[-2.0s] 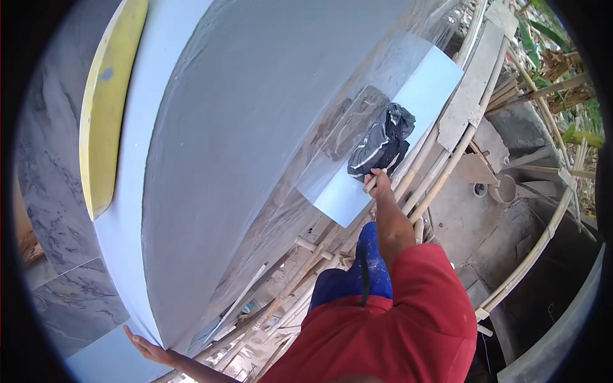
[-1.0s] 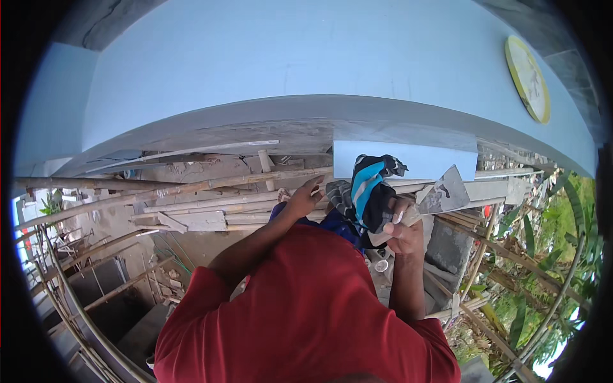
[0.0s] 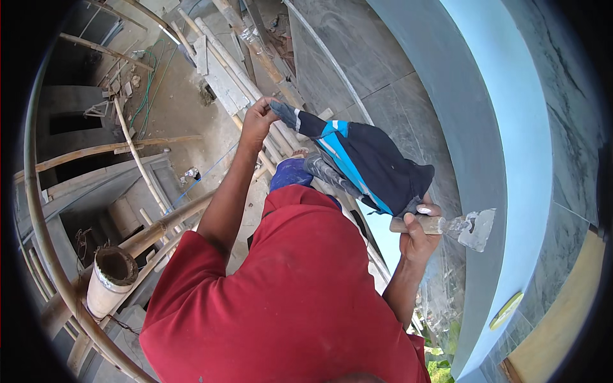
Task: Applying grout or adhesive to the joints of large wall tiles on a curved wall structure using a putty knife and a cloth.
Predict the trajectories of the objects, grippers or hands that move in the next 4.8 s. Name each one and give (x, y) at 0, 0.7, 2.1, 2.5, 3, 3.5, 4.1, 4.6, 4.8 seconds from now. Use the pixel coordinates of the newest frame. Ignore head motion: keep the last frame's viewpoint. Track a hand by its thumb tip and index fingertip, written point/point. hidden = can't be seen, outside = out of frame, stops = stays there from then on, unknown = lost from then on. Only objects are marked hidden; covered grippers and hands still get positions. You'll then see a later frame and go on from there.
dark striped cloth: (364, 166) (352, 176) (366, 194) (370, 194) (404, 150) (509, 85) (463, 111) (472, 114) (473, 114)
putty knife with wooden handle: (446, 227) (325, 226) (441, 232) (444, 238) (548, 265) hidden hidden (523, 136) (523, 154)
left hand: (279, 112)/(281, 104) (344, 160)/(349, 159) (337, 176)/(331, 179) (339, 159)/(332, 164) (266, 31)/(296, 13) (366, 105)/(379, 107) (414, 150)/(413, 121) (444, 183)/(456, 157) (435, 177)/(438, 146)
right hand: (405, 217)/(420, 206) (335, 230)/(326, 213) (400, 243)/(412, 204) (403, 245)/(418, 208) (519, 239)/(541, 224) unknown

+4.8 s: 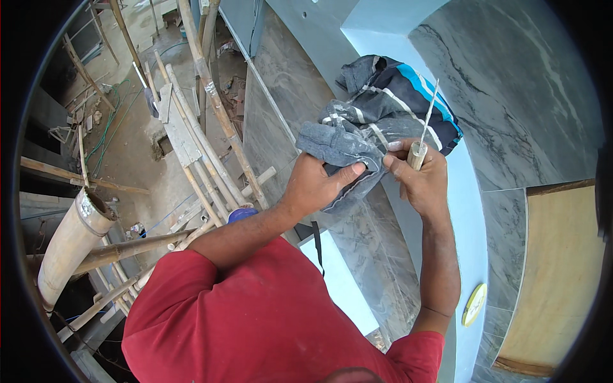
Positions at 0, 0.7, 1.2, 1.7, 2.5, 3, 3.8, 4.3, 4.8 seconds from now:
dark striped cloth: (380, 120) (395, 112) (397, 126) (391, 136) (322, 120) (255, 137) (298, 132) (300, 140) (279, 88)
putty knife with wooden handle: (423, 137) (438, 147) (472, 156) (475, 176) (491, 188) (489, 173) (482, 179) (468, 158) (463, 158)
left hand: (359, 168)/(359, 148) (383, 174)/(378, 153) (348, 113)/(357, 110) (316, 134)/(328, 119) (226, 141)/(240, 123) (293, 137)/(299, 132) (304, 132)/(314, 121) (312, 138)/(322, 127) (293, 88)/(296, 81)
right hand: (387, 160)/(390, 151) (403, 162)/(403, 147) (446, 153)/(446, 140) (451, 174)/(451, 160) (473, 175)/(475, 163) (471, 157)/(476, 151) (482, 162)/(486, 153) (461, 136)/(485, 138) (456, 131)/(478, 141)

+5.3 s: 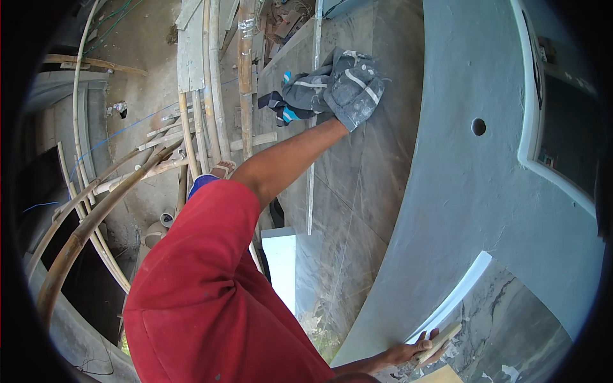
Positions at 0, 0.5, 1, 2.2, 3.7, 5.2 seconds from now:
dark striped cloth: (333, 88) (331, 77) (343, 34) (314, 176) (335, 232) (202, 216)
putty knife with wooden handle: (428, 353) (430, 351) (432, 346) (425, 351) (431, 354) (335, 223)
left hand: (371, 97)/(375, 83) (369, 83)/(374, 71) (382, 32)/(383, 22) (359, 215)/(363, 214) (368, 241)/(382, 239) (212, 221)/(216, 210)
right hand: (433, 344)/(445, 344) (432, 341)/(446, 344) (432, 338)/(445, 340) (432, 335)/(449, 335) (432, 352)/(453, 332) (338, 222)/(329, 220)

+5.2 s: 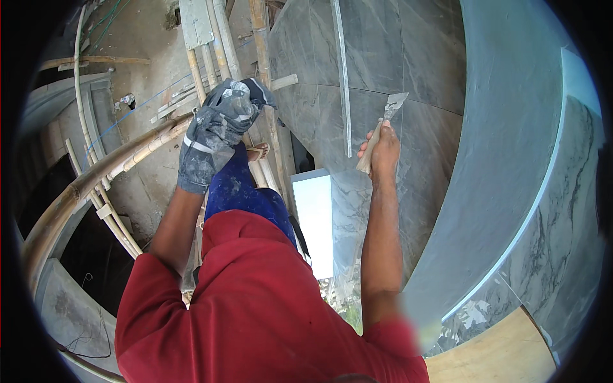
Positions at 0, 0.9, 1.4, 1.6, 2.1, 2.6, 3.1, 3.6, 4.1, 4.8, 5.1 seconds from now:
dark striped cloth: (220, 126) (228, 117) (216, 128) (214, 130) (223, 124) (221, 130) (215, 131) (210, 118) (200, 94) (207, 97) (204, 86)
putty knife with wooden handle: (382, 126) (374, 116) (373, 153) (373, 147) (375, 160) (387, 168) (391, 141) (393, 104) outside outside outside
left hand: (232, 131)/(238, 116) (236, 133)/(232, 115) (226, 136)/(231, 114) (226, 139)/(230, 115) (230, 141)/(231, 118) (236, 144)/(237, 116) (223, 138)/(224, 122) (225, 117)/(236, 94) (210, 115)/(210, 99) (215, 110)/(216, 92) (206, 100)/(208, 85)
right hand: (387, 123)/(375, 125) (378, 118)/(365, 121) (377, 148)/(364, 150) (378, 150)/(366, 151) (378, 160)/(365, 161) (392, 169)/(375, 170) (395, 139)/(381, 140) (396, 107)/(382, 107) outside outside outside

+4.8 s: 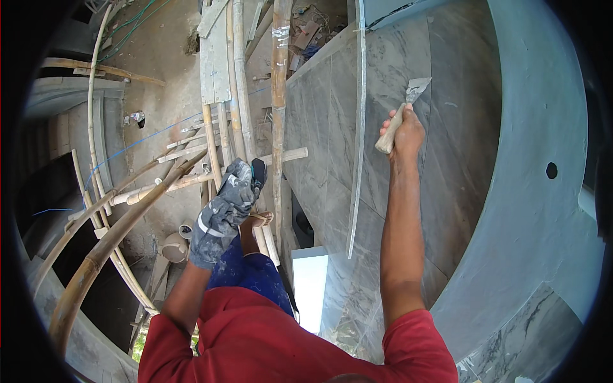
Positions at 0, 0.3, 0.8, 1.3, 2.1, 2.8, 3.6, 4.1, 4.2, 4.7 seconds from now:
dark striped cloth: (227, 209) (225, 197) (213, 184) (212, 186) (210, 194) (238, 197) (259, 219) (267, 230) (265, 233) (264, 244)
putty knife with wooden handle: (405, 109) (409, 70) (408, 66) (409, 60) (407, 46) (375, 235) (382, 218) (373, 233) (372, 233) (373, 240)
left hand: (236, 223)/(237, 206) (227, 212)/(229, 197) (217, 206)/(216, 190) (216, 206)/(215, 189) (215, 211)/(216, 197) (239, 210)/(245, 193) (271, 228)/(274, 218) (276, 238)/(280, 225) (277, 240)/(282, 227) (271, 253)/(280, 239)
right hand: (409, 107)/(396, 110) (414, 66)/(403, 69) (413, 68)/(402, 68) (414, 55)/(402, 58) (411, 43)/(400, 44) (376, 236)/(364, 237) (384, 218)/(372, 217) (375, 237)/(363, 235) (374, 236)/(363, 235) (375, 241)/(363, 241)

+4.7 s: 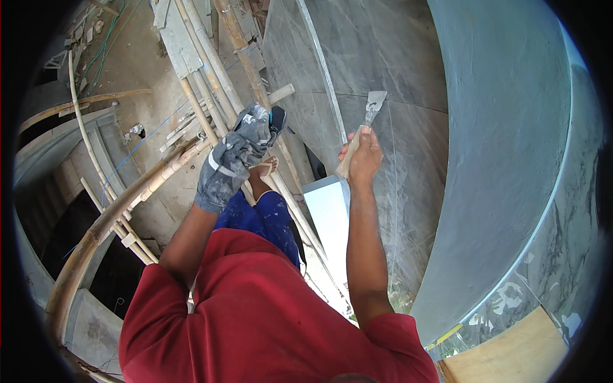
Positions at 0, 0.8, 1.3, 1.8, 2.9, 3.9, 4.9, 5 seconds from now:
dark striped cloth: (238, 153) (232, 146) (228, 146) (225, 138) (345, 93) outside (335, 130) (341, 127)
putty knife with wooden handle: (364, 128) (364, 128) (362, 122) (360, 111) (536, 303) (534, 303) (532, 315) (520, 335)
left hand: (248, 162)/(253, 145) (243, 151)/(244, 135) (237, 149)/(242, 131) (236, 146)/(240, 128) (402, 103)/(405, 93) outside (392, 156)/(392, 145) (391, 140)/(390, 129)
right hand: (366, 128)/(354, 133) (368, 127)/(355, 131) (365, 126)/(352, 129) (364, 109)/(349, 115) (534, 313)/(546, 291) (540, 304)/(539, 287) (540, 304)/(545, 295) (529, 317)/(535, 307)

